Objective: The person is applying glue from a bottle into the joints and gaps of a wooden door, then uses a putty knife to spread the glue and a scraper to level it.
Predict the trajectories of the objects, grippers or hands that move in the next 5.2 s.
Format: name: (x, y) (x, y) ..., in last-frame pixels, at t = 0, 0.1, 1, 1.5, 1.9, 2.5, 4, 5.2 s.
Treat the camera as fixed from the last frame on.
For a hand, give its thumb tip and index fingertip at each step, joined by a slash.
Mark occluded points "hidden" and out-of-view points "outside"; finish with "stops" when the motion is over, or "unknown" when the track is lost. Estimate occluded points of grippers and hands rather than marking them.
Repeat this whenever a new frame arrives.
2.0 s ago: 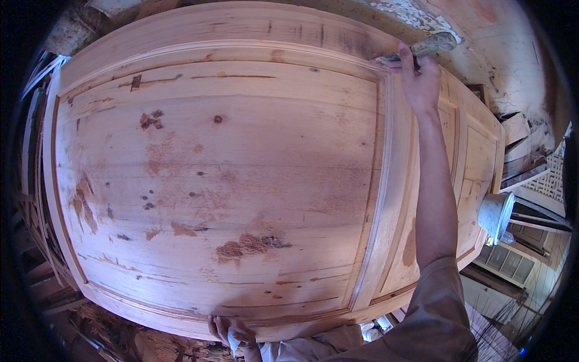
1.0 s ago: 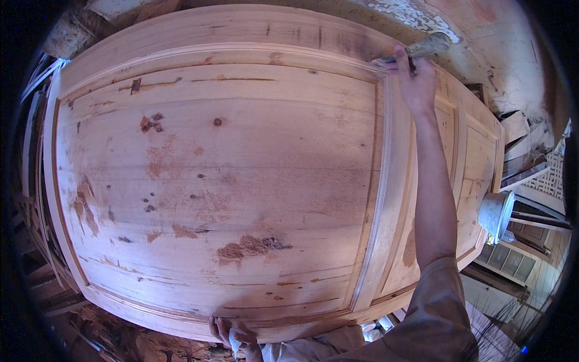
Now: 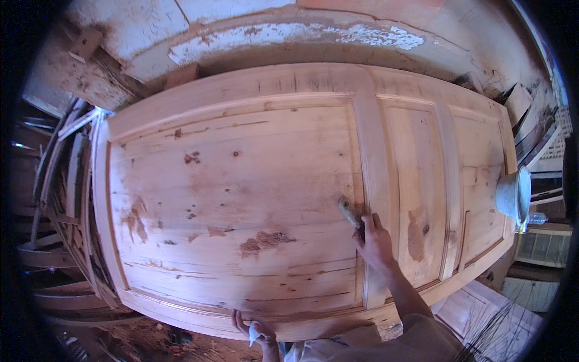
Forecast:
putty knife with a worn handle: (351, 216) (343, 224) (338, 215) stops
small white glue bottle: (254, 333) (259, 330) (395, 121) (386, 77) (369, 80) (367, 78) stops
left hand: (258, 325)/(244, 316) (265, 320)/(252, 307) (377, 192)/(358, 169) (422, 182)/(413, 149) (426, 196)/(421, 161) (415, 184)/(396, 192) (414, 185)/(396, 196) (413, 188)/(395, 197)
right hand: (355, 231)/(364, 215) (353, 240)/(362, 225) (403, 126)/(393, 124) (391, 76)/(384, 77) (368, 76)/(367, 80) (365, 75)/(365, 81) stops

